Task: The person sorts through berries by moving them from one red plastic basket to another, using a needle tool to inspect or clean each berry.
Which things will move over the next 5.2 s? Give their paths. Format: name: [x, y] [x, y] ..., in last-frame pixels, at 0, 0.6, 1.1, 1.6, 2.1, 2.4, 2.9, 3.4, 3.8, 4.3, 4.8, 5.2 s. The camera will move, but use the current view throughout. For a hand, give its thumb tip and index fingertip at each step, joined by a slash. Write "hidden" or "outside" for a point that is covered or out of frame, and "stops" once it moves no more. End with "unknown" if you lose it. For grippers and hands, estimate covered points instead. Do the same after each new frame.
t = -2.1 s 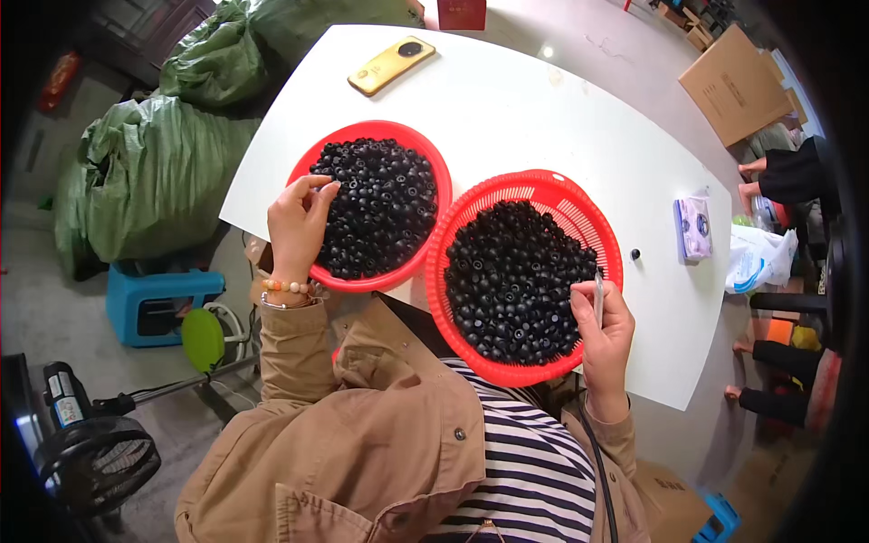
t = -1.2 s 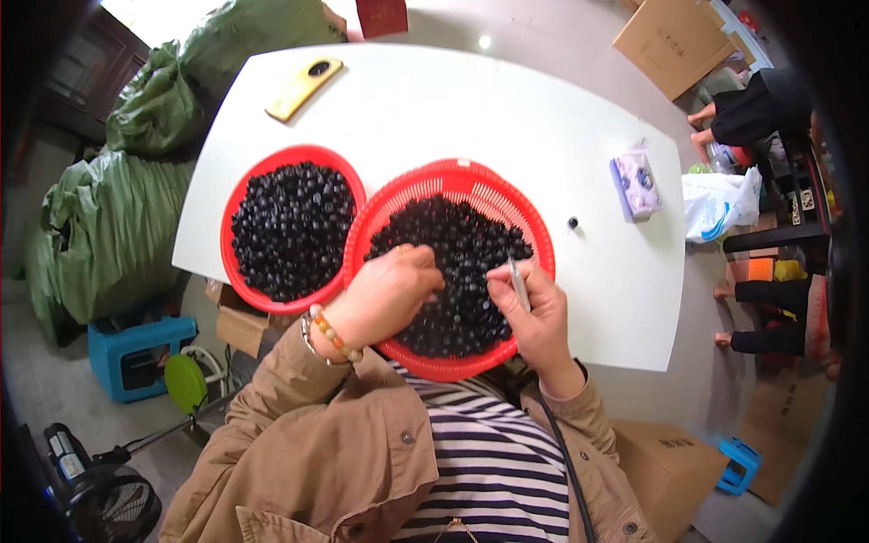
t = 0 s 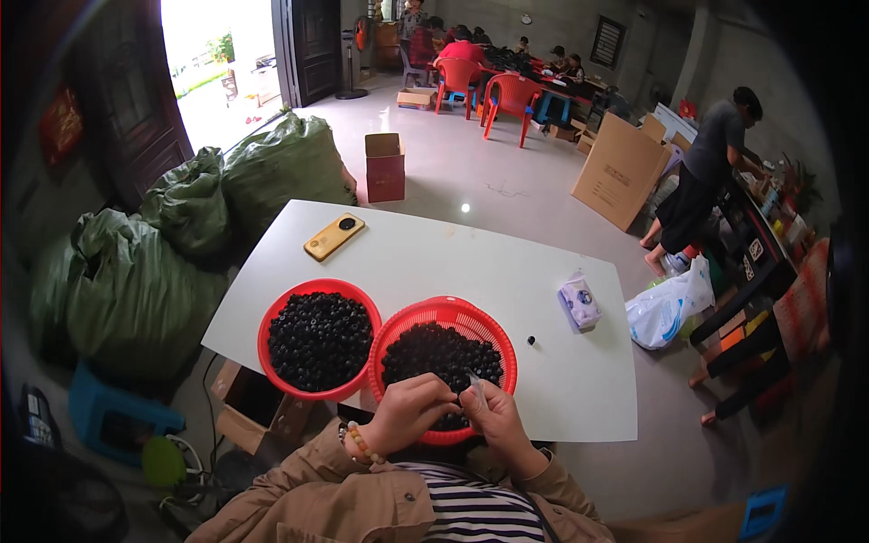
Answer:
small metal blade tool: [478, 390] [481, 389] [480, 383] [483, 381] [460, 380] [457, 383] [456, 381] [457, 377] [455, 380] [457, 378] [456, 377] [452, 373]
left hand: [451, 408]/[448, 399] [457, 415]/[458, 407] [463, 405]/[458, 400] [464, 404]/[463, 389] [433, 368]/[433, 361] [431, 371]/[435, 363] [430, 370]/[434, 363] [435, 372]/[436, 361] [435, 363]/[434, 363] [431, 367]/[436, 362] stops
right hand: [468, 392]/[459, 404] [472, 396]/[463, 413] [474, 385]/[471, 403] [470, 383]/[468, 396] [460, 386]/[452, 365] [452, 395]/[447, 368] stops

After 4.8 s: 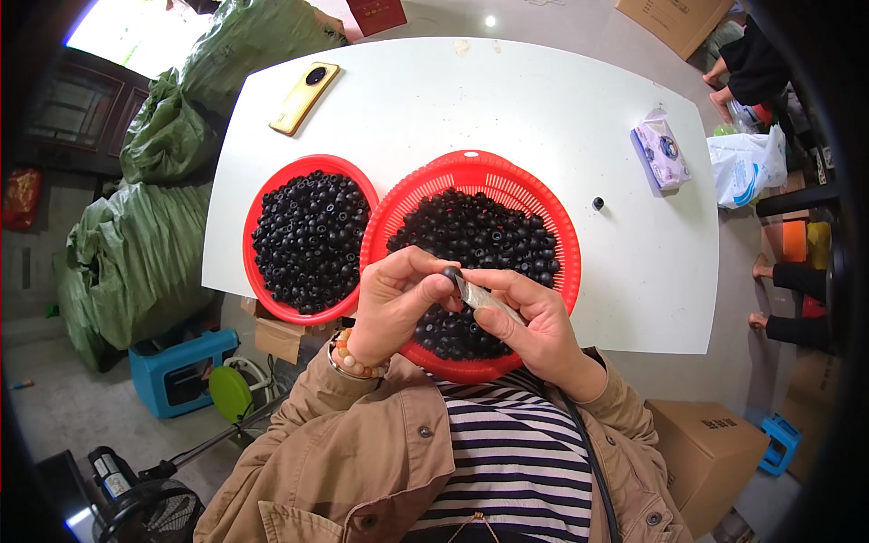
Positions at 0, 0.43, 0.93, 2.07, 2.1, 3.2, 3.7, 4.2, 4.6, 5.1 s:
small metal blade tool: [485, 300] [479, 290] [502, 278] [558, 256] [558, 258] [508, 277] [503, 299] [498, 311] [504, 291] [484, 322]
black berry: hidden hidden hidden hidden hidden [475, 287] [471, 294] [467, 302] [463, 309] [451, 291]
left hand: [450, 280]/[453, 270] [452, 284]/[456, 272] [481, 303]/[486, 323] [325, 212]/[318, 208] [337, 212]/[331, 205] [466, 280]/[471, 280] [462, 276]/[474, 289] [468, 324]/[470, 322] [453, 314]/[464, 305] [440, 293]/[452, 279]
right hand: [482, 313]/[464, 278] [484, 308]/[469, 280] [492, 297]/[485, 278] [532, 263]/[535, 248] [533, 264]/[537, 248] [485, 290]/[481, 270] [482, 308]/[474, 289] [479, 327]/[476, 318] [506, 305]/[483, 294] [476, 341]/[469, 296]

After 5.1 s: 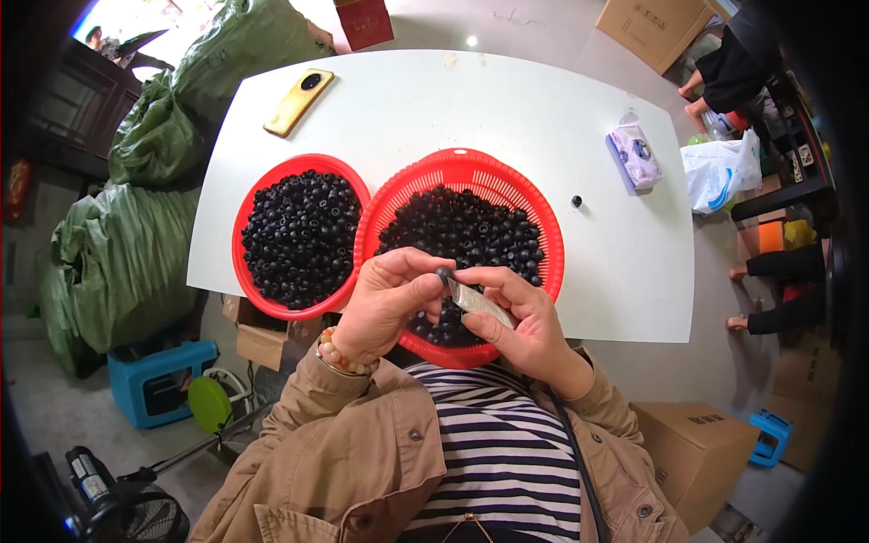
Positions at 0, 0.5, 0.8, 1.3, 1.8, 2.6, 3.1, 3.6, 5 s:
small metal blade tool: [477, 301] [475, 296] [474, 293] [482, 274] [484, 249] [496, 261] [508, 265] [521, 267] [522, 260]
left hand: [434, 275]/[444, 263] [438, 275]/[446, 264] [442, 278]/[448, 262] [424, 261]/[443, 266] [437, 267]/[460, 290] [433, 266]/[453, 287] [291, 224]/[287, 224] [350, 219]/[339, 211] [460, 274]/[459, 260]
right hand: [470, 321]/[462, 278] [470, 314]/[459, 273] [473, 305]/[458, 274] [490, 284]/[471, 265] [472, 271]/[467, 277] [477, 268]/[471, 265] [487, 271]/[488, 264] [500, 270]/[499, 264] [501, 265]/[503, 257]

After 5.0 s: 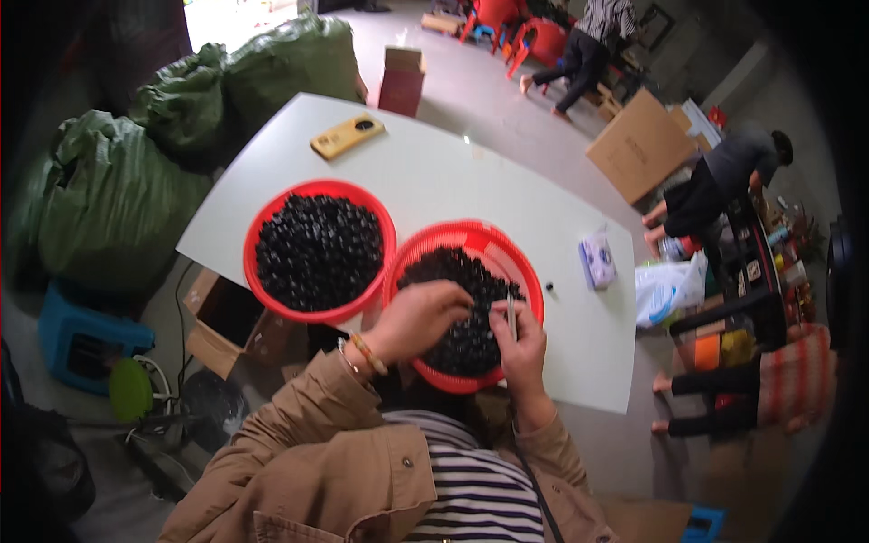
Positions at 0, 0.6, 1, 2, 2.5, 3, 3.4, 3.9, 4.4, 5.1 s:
small metal blade tool: [512, 316] [488, 301] [487, 300] [469, 333] [464, 327] [462, 326] [466, 331] [469, 324] [478, 307] [515, 318]
black berry: hidden [461, 304] [454, 300] [450, 313] [451, 311] [448, 310] [449, 313] [448, 309] [453, 325] hidden
left hand: [464, 315]/[465, 304] [453, 307]/[460, 298] [449, 307]/[459, 291] [444, 316]/[449, 307] [447, 317]/[454, 307] [444, 316]/[451, 301] [444, 317]/[450, 305] [441, 308]/[450, 304] [444, 312]/[454, 327] [336, 242]/[332, 237]
right hand: [494, 317]/[497, 312] [474, 306]/[469, 307] [476, 305]/[467, 308] [470, 345]/[461, 315] [469, 342]/[459, 314] [468, 336]/[460, 313] [470, 344]/[460, 318] [479, 335]/[462, 314] [471, 315]/[465, 310] [498, 319]/[504, 314]

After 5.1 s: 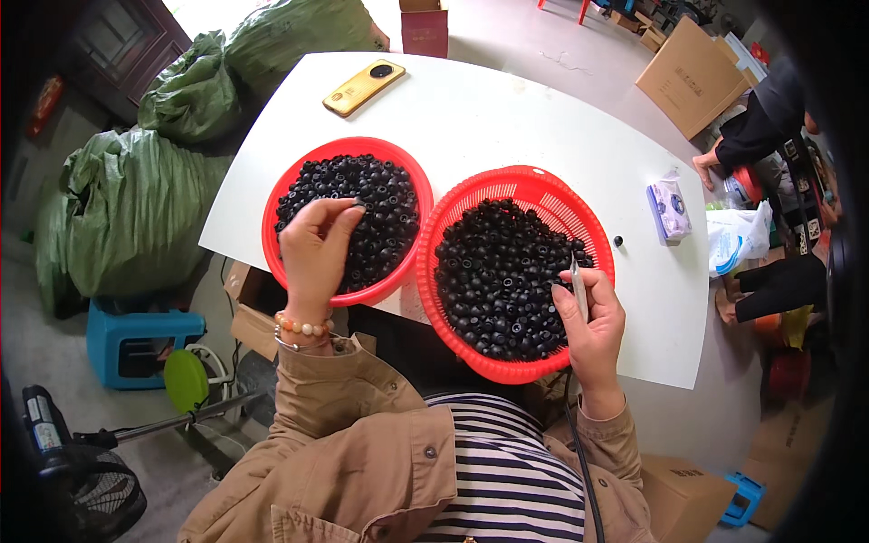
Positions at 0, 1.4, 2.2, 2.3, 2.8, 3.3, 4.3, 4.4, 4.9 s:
small metal blade tool: [578, 288] [586, 289] [586, 291] [581, 296] [558, 306] [535, 320] stops
black berry: hidden hidden [511, 279] [498, 277] [523, 307] [506, 290] stops
left hand: [356, 211]/[352, 205] [476, 299]/[478, 294] [508, 284]/[519, 268] [485, 276]/[505, 260] [510, 308]/[518, 297] [495, 289]/[512, 274] [494, 293]/[510, 278] stops
right hand: [558, 289]/[565, 283] [564, 292]/[569, 275] [564, 296]/[568, 281] [557, 301]/[561, 285] [536, 314]/[541, 309] [536, 332]/[530, 294] [529, 338]/[524, 300] stops

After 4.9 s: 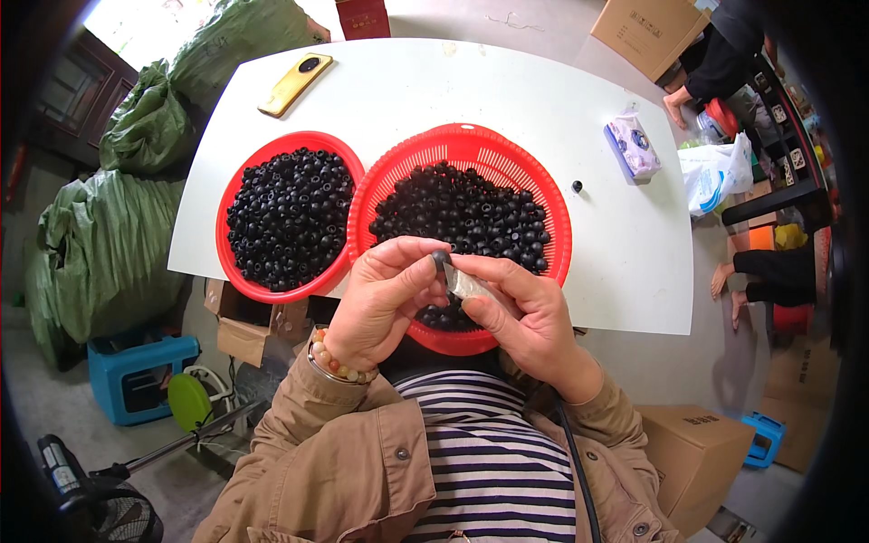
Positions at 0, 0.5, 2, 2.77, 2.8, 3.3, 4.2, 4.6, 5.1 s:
small metal blade tool: [472, 286] [468, 282] [496, 243] [522, 258] [524, 257] [526, 255] [502, 262] [499, 269] [476, 283]
black berry: hidden hidden hidden hidden hidden hidden [431, 241] [460, 272] [443, 261]
left hand: [425, 261]/[442, 246] [426, 261]/[440, 244] [418, 254]/[443, 268] [286, 215]/[282, 210] [287, 215]/[281, 209] [420, 264]/[423, 252] [426, 245]/[433, 235] [442, 267]/[462, 257] [427, 260]/[445, 244]
right hand: [470, 304]/[459, 264] [471, 299]/[459, 260] [480, 258]/[474, 253] [496, 266]/[499, 253] [498, 265]/[501, 253] [502, 263]/[505, 248] [491, 277]/[485, 266] [473, 285]/[475, 274] [485, 294]/[464, 263]

